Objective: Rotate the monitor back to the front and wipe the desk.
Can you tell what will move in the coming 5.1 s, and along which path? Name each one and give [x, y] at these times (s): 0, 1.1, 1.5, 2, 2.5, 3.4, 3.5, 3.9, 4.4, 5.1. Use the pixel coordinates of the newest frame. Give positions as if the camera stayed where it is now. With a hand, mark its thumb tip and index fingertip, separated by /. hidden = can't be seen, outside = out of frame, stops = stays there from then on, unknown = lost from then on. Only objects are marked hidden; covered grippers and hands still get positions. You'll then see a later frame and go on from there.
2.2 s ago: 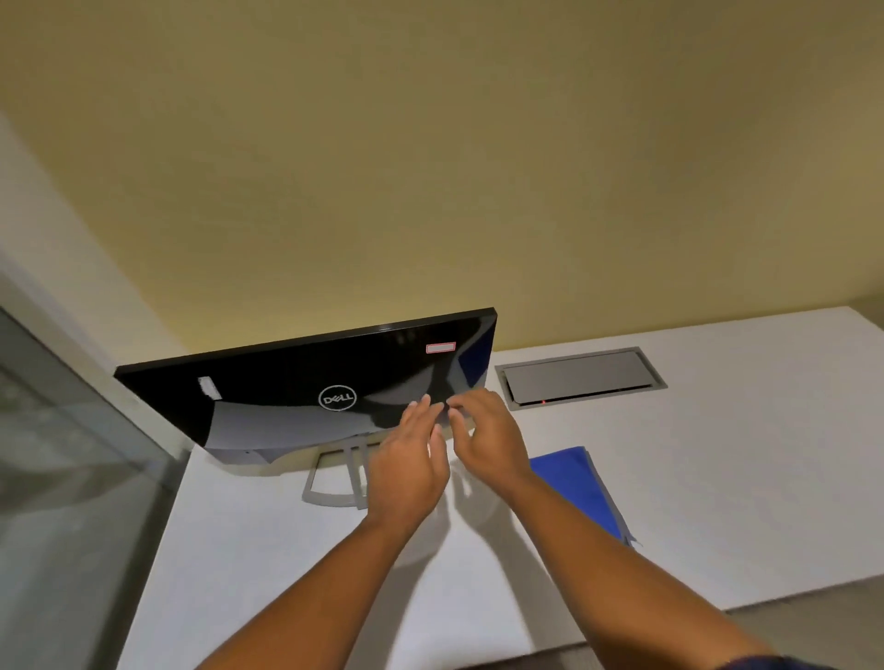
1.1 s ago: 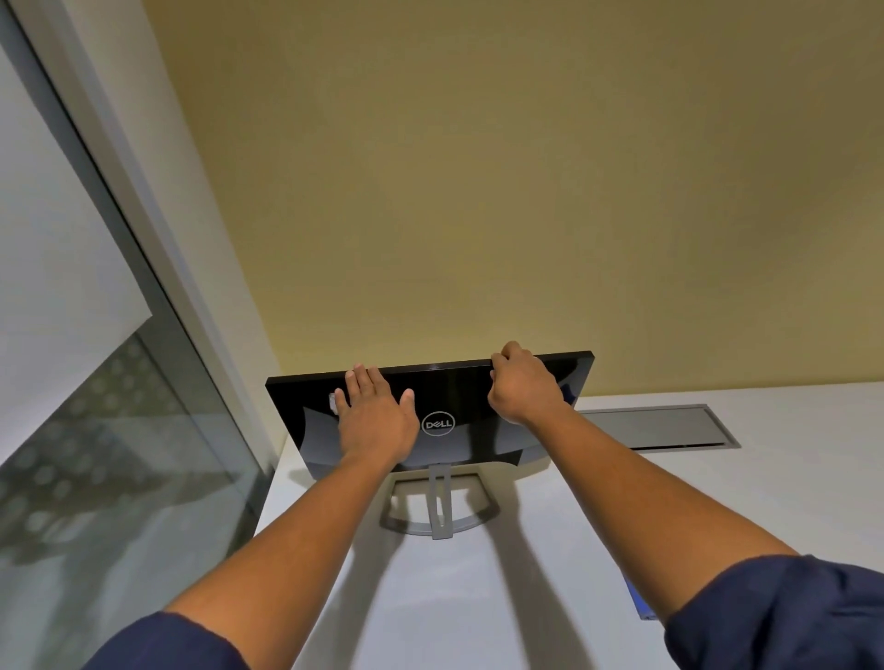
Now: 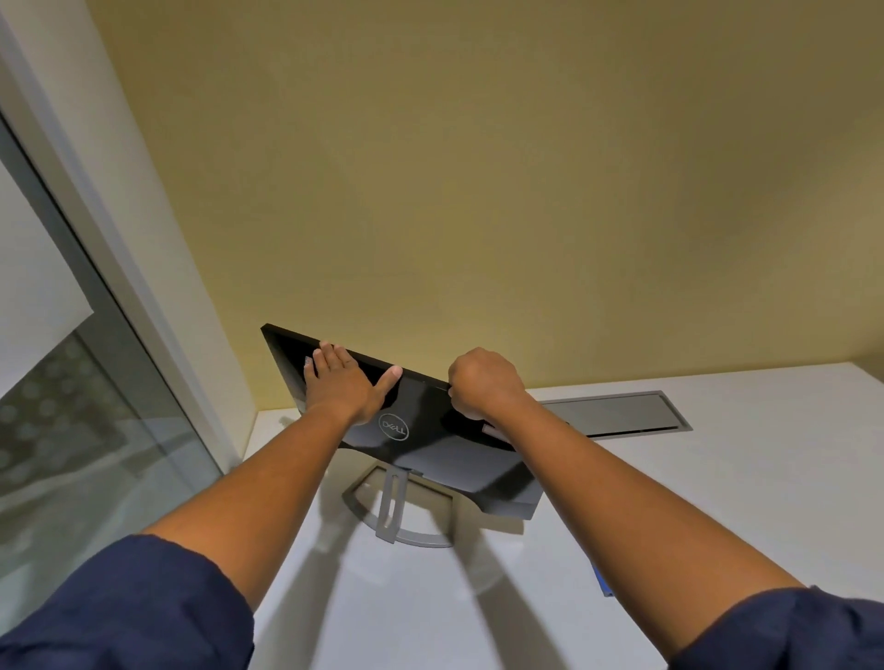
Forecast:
black Dell monitor: [407, 426] [408, 441] [388, 453] [386, 454] [374, 453] [351, 477] [348, 477] [354, 464] [381, 432] [396, 412]
left hand: [396, 368]/[333, 346] [402, 375]/[339, 343] [378, 380]/[335, 340] [395, 400]/[339, 355] [387, 405]/[339, 359] [382, 409]/[360, 368] [380, 408]/[370, 375] [364, 399]/[385, 390] [365, 379]/[379, 372] [362, 359]/[372, 353]
right hand: [468, 383]/[469, 391] [445, 420]/[442, 398] [407, 431]/[410, 407] [413, 361]/[396, 340] [378, 347]/[333, 342] [365, 357]/[349, 344] [370, 357]/[356, 341] [391, 354]/[389, 336] [415, 349]/[425, 333] [430, 340]/[437, 333]

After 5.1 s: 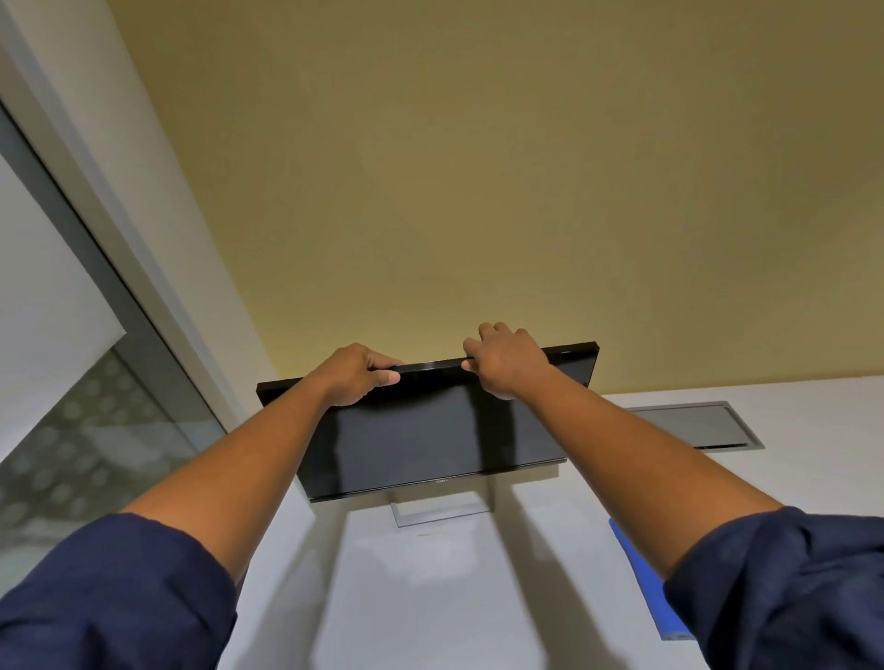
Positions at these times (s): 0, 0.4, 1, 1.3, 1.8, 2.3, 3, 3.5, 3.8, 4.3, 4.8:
blue cleaning cloth: [655, 587] [655, 587] [655, 587] [655, 587] [655, 587] [655, 587] [655, 587] [713, 501] [643, 502] [486, 520] [421, 516]
left hand: [394, 377]/[404, 370] [398, 365]/[410, 356] [397, 366]/[407, 357] [399, 367]/[411, 356] [416, 360]/[424, 349] [571, 450]/[584, 434] [629, 524]/[609, 517] [633, 515]/[640, 518] [575, 514]/[580, 512] [435, 532]/[433, 528] [382, 559]/[362, 532]
right hand: [466, 357]/[475, 348] [469, 351]/[478, 345] [467, 352]/[476, 346] [471, 354]/[477, 348] [498, 365]/[505, 350] [619, 446]/[615, 455] [655, 546]/[657, 541] [632, 535]/[642, 529] [586, 532]/[586, 535] [486, 528]/[486, 542] [415, 527]/[418, 523]

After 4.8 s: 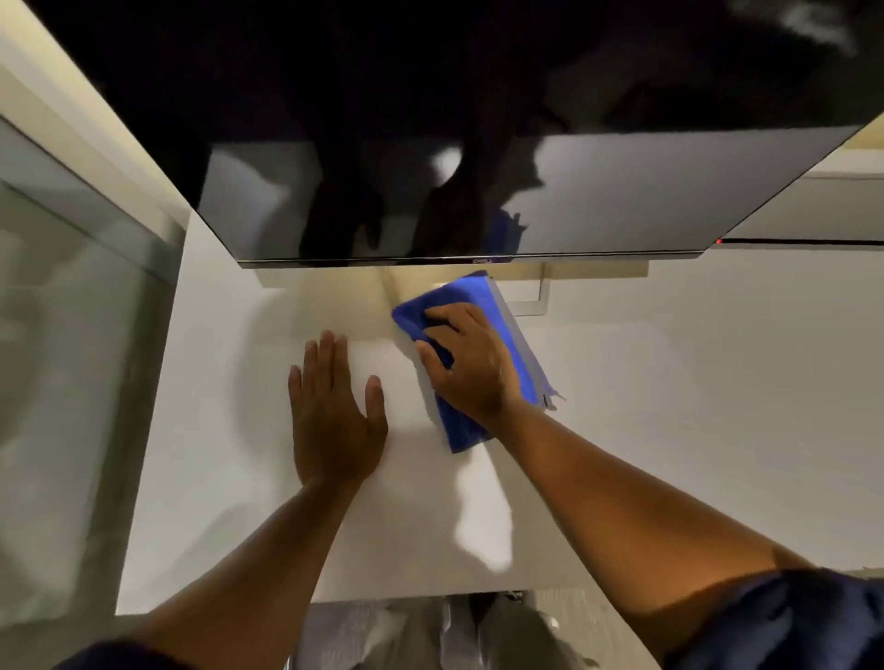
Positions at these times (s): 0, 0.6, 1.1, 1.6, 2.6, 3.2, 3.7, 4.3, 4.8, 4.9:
blue cleaning cloth: [472, 356] [455, 348] [438, 330] [452, 342] [432, 334] [441, 340] [434, 328] [539, 334] [544, 316] [548, 308]
right hand: [425, 340]/[427, 333] [384, 334]/[383, 320] [375, 303]/[383, 294] [395, 345]/[383, 299] [377, 329]/[375, 283] [382, 340]/[382, 319] [378, 327]/[374, 289] [502, 317]/[519, 282] [509, 299]/[518, 278] [513, 290]/[525, 278]

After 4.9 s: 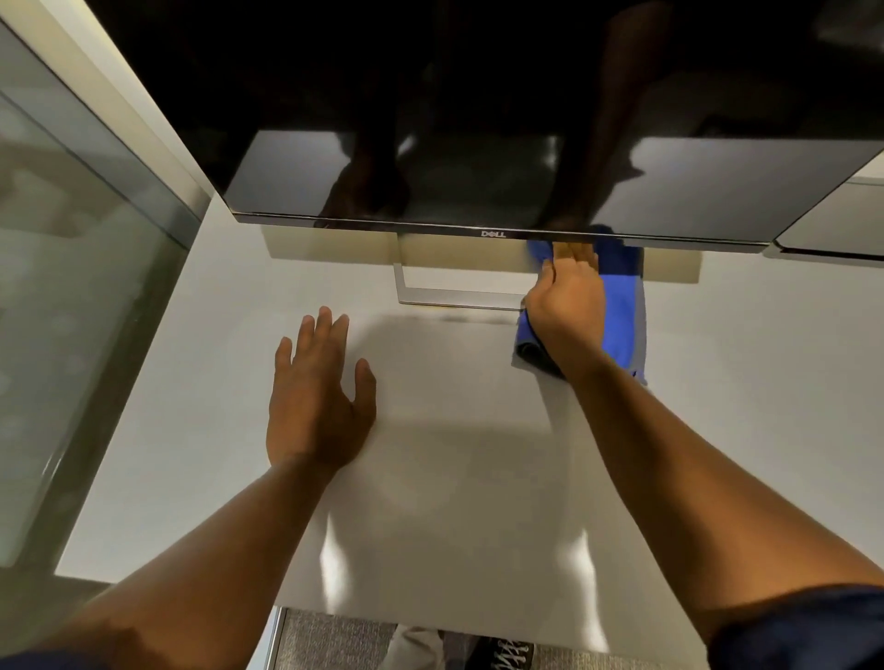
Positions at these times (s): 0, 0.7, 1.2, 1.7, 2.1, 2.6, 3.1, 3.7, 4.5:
blue cleaning cloth: [587, 308] [447, 316] [436, 305] [543, 343] [489, 344] [506, 356] [493, 354] [521, 347] [539, 359]
right hand: [546, 273]/[562, 263] [391, 303]/[381, 257] [376, 292]/[377, 237] [500, 321]/[509, 271] [428, 329]/[427, 275] [449, 329]/[468, 277] [435, 326]/[453, 277] [541, 294]/[542, 294] [496, 317]/[494, 329]

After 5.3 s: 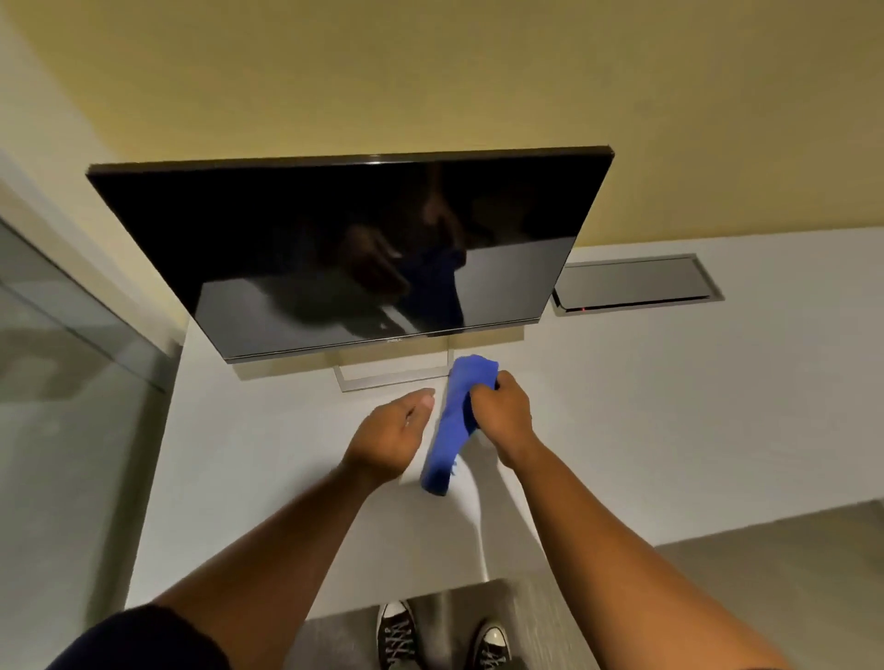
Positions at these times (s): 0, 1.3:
blue cleaning cloth: [459, 417] [620, 390]
left hand: [425, 404]/[429, 391] [597, 377]/[588, 363]
right hand: [478, 392]/[475, 390] [650, 384]/[640, 374]

